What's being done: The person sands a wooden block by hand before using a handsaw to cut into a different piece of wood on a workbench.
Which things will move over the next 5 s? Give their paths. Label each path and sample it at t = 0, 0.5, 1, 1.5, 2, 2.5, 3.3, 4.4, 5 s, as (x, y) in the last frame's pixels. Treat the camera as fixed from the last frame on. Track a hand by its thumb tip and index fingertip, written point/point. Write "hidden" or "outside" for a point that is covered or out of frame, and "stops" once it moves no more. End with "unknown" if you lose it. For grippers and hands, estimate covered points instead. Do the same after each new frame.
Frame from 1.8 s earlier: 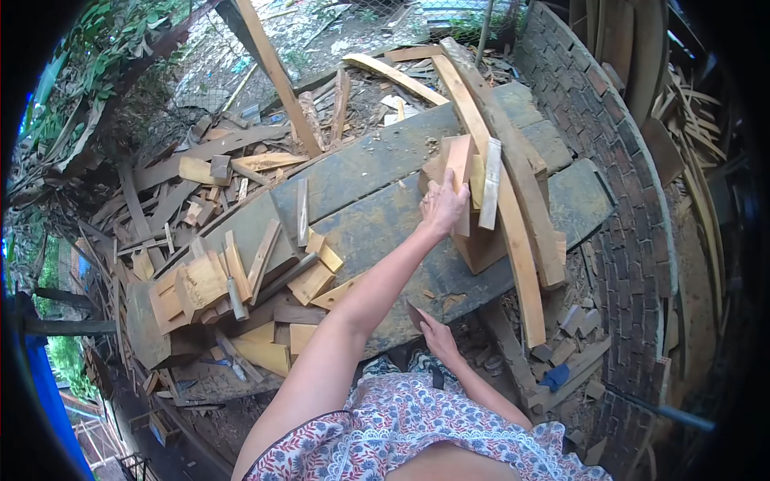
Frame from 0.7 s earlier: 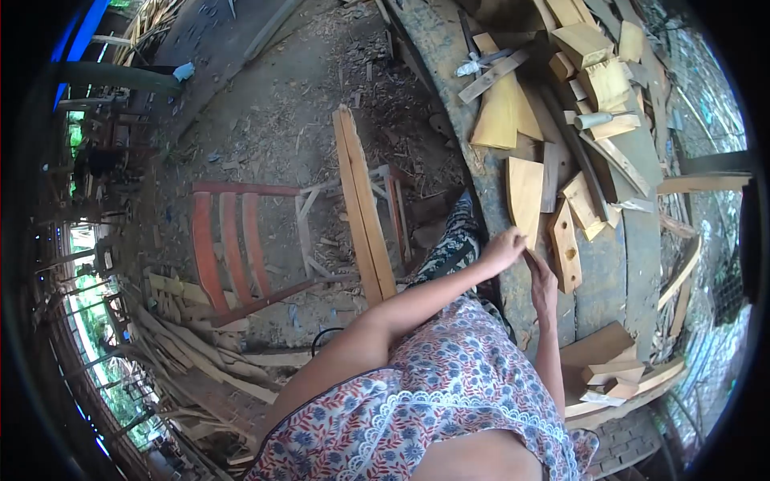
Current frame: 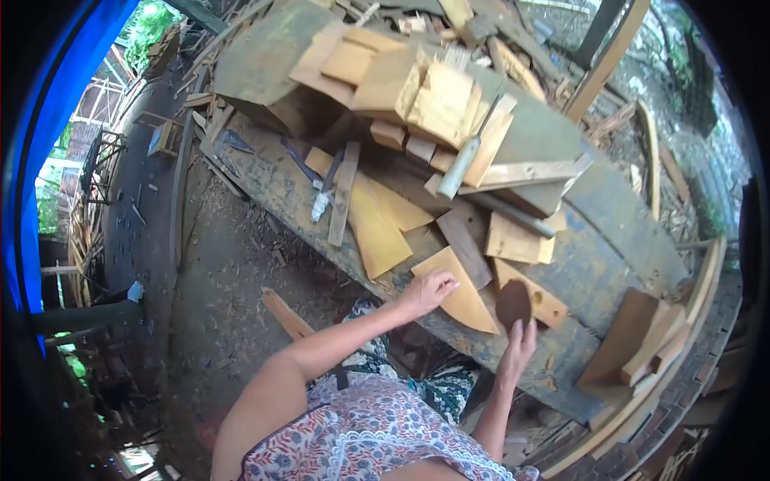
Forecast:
curved yellow wooden block: (461, 292) (461, 292) (461, 292) (464, 268) (405, 286) (383, 314) (390, 320) (383, 320) (390, 321)
round sandpaper disc: (514, 305) (532, 291) (523, 341) (454, 421) (413, 420) (407, 394) (403, 347) (396, 354) (415, 335)
left hand: (457, 285)/(451, 283) (444, 271)/(441, 268) (439, 283)/(437, 278) (479, 328)/(493, 313) (391, 307)/(378, 284) (348, 340)/(353, 317) (366, 360)/(367, 329) (366, 359)/(367, 339) (362, 356)/(360, 328)
right hand: (518, 322)/(524, 306) (529, 315)/(541, 306) (514, 367)/(527, 358) (447, 435)/(462, 430) (410, 431)/(420, 427) (404, 404)/(414, 397) (404, 363)/(410, 353) (401, 367)/(401, 360) (415, 346)/(419, 338)

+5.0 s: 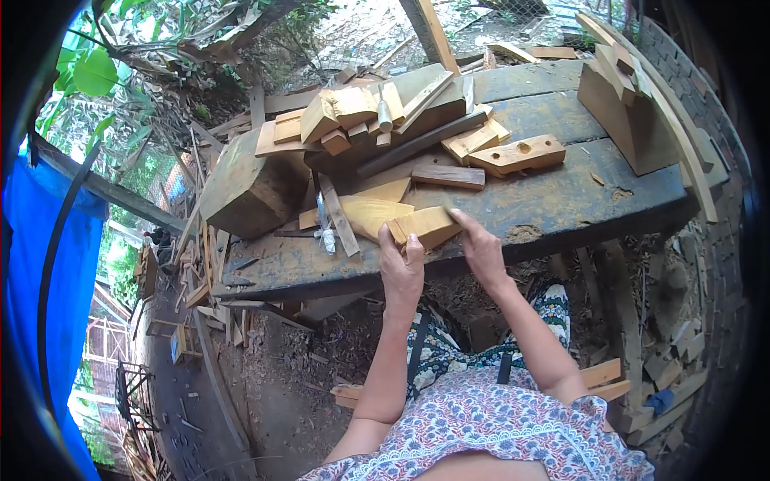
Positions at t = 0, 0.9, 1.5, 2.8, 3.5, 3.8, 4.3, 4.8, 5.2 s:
curved yellow wooden block: (425, 226) (415, 225) (423, 224) (424, 225) (409, 224) (423, 226) stops
round sandpaper disc: (452, 213) (442, 208) (465, 224) (467, 226) (433, 223) (458, 223) (450, 222) (444, 225) (455, 226)
right hand: (467, 231)/(456, 209) (462, 236)/(450, 210) (477, 240)/(465, 216) (478, 245)/(465, 222) (455, 246)/(434, 219) (471, 247)/(460, 216) (470, 241)/(455, 211) (466, 246)/(449, 217) (474, 250)/(460, 219)

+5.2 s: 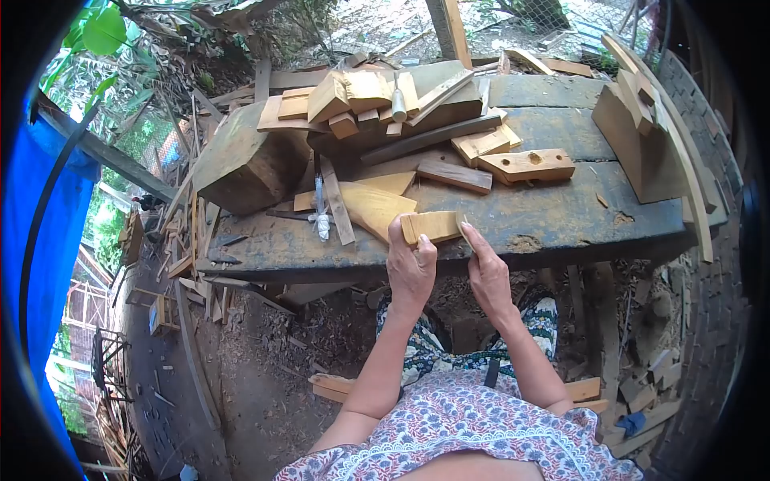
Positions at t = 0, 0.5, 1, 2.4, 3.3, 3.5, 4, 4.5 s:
curved yellow wooden block: (431, 227) (429, 230) (429, 230) (433, 233) (431, 238) (434, 236) (422, 241) (420, 254)
round sandpaper disc: (462, 230) (461, 233) (460, 236) (467, 245) (463, 240) (474, 249) (445, 234) (428, 238)
left hand: (423, 237)/(406, 216) (422, 243)/(407, 219) (423, 243)/(408, 219) (425, 247)/(408, 222) (426, 251)/(409, 225) (427, 251)/(408, 225) (425, 254)/(408, 226) (419, 270)/(406, 237)
right hand: (478, 256)/(469, 224) (474, 259)/(466, 225) (473, 263)/(465, 230) (476, 265)/(470, 232) (475, 267)/(467, 233) (479, 269)/(476, 237) (468, 262)/(453, 229) (451, 262)/(433, 236)

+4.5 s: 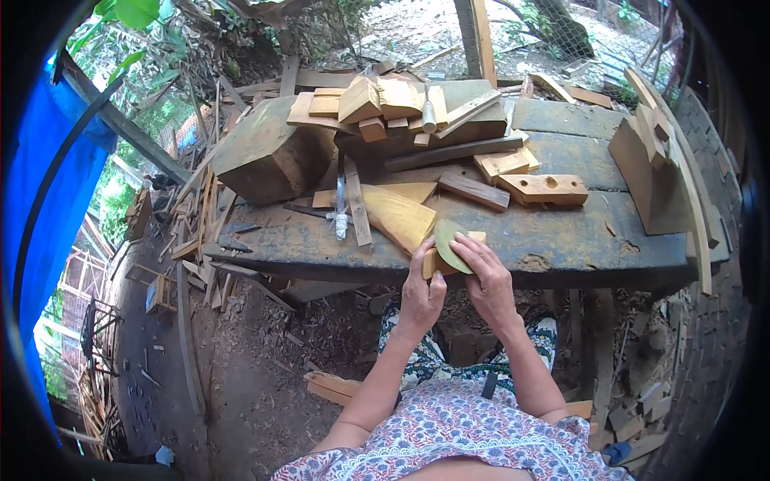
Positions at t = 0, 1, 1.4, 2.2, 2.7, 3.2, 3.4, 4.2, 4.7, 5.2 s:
curved yellow wooden block: (440, 259) (449, 245) (449, 245) (471, 248) (460, 256) (472, 244) (467, 248) (469, 247) (462, 250) (463, 256)
round sandpaper disc: (450, 244) (465, 247) (484, 248) (494, 240) (470, 246) (461, 242) (484, 241) (486, 234) (463, 236) (462, 217)
left hand: (439, 274)/(429, 241) (446, 257)/(440, 234) (434, 256)/(429, 237) (466, 274)/(462, 247) (454, 273)/(447, 246) (463, 273)/(454, 251) (460, 273)/(451, 249) (460, 267)/(454, 243) (454, 269)/(448, 246) (457, 276)/(448, 251)
right hand: (468, 270)/(455, 243) (485, 272)/(469, 246) (498, 269)/(489, 241) (507, 259)/(499, 236) (490, 271)/(476, 241) (487, 270)/(468, 242) (502, 258)/(485, 233) (502, 253)/(489, 230) (489, 259)/(470, 233) (486, 237)/(465, 217)

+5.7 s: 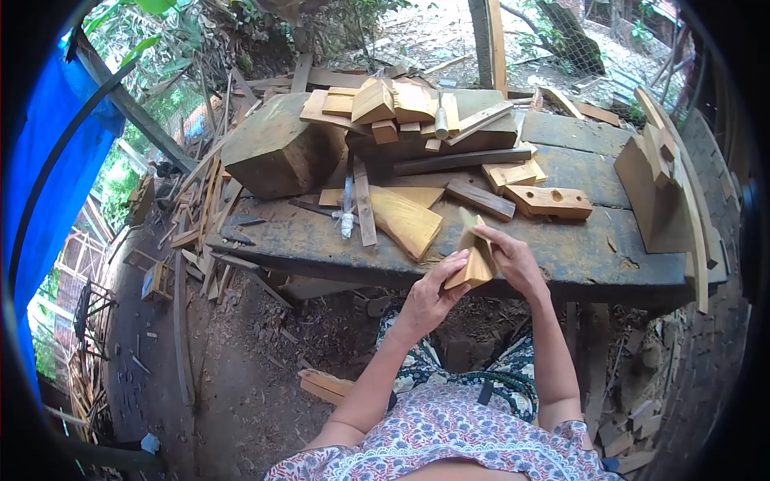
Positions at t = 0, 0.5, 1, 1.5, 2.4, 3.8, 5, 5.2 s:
curved yellow wooden block: (473, 262) (478, 255) (482, 258) (466, 256) (467, 256) (462, 254) (458, 256) (465, 255)
round sandpaper disc: (473, 225) (486, 223) (491, 221) (467, 226) (497, 226) (479, 228) (476, 232) (507, 226)
left hand: (468, 287)/(465, 260) (466, 284)/(463, 257) (472, 292)/(477, 264) (461, 272)/(443, 242) (458, 267)/(435, 247) (461, 266)/(442, 242) (446, 265)/(429, 243) (445, 265)/(429, 243)
right hand: (491, 247)/(480, 226) (505, 249)/(494, 226) (510, 251)/(500, 226) (490, 253)/(476, 233) (516, 249)/(505, 231) (494, 252)/(491, 238) (491, 259)/(482, 243) (519, 245)/(513, 232)

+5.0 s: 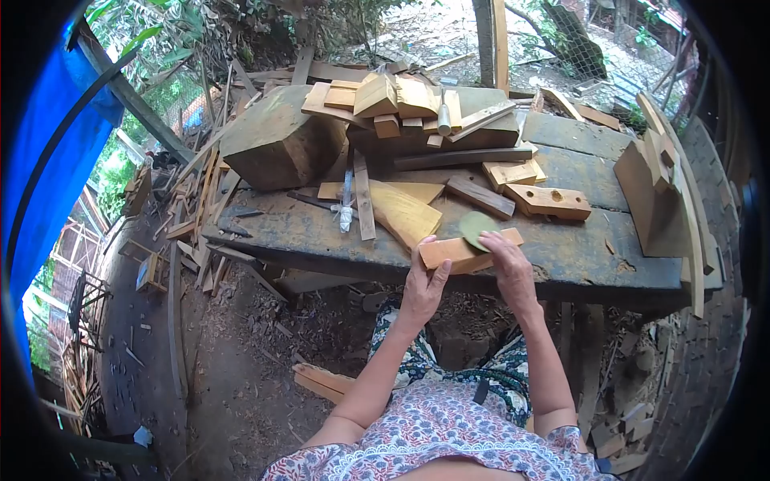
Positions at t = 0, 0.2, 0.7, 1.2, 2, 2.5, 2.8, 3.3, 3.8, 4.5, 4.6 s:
curved yellow wooden block: (460, 253) (467, 251) (465, 261) (482, 273) (473, 264) (474, 262) (475, 262) (475, 265) (475, 261) stops
round sandpaper disc: (478, 228) (508, 224) (474, 233) (478, 248) (472, 246) (493, 251) (494, 241) (497, 243) (505, 258) (484, 235) (494, 238)
left hand: (447, 261)/(430, 238) (446, 261)/(431, 239) (444, 270)/(438, 243) (475, 290)/(474, 258) (457, 268)/(455, 249) (460, 276)/(456, 253) (455, 274)/(452, 251) (455, 277)/(452, 257) (456, 274)/(451, 254) (449, 266)/(443, 246) (455, 271)/(450, 251)
right hand: (492, 256)/(483, 239) (519, 244)/(514, 230) (488, 257)/(481, 241) (497, 274)/(490, 255) (489, 265)/(483, 251) (504, 266)/(499, 251) (500, 251)/(496, 240) (502, 251)/(497, 240) (513, 272)/(510, 258) (493, 248)/(489, 237) (498, 247)/(495, 235)

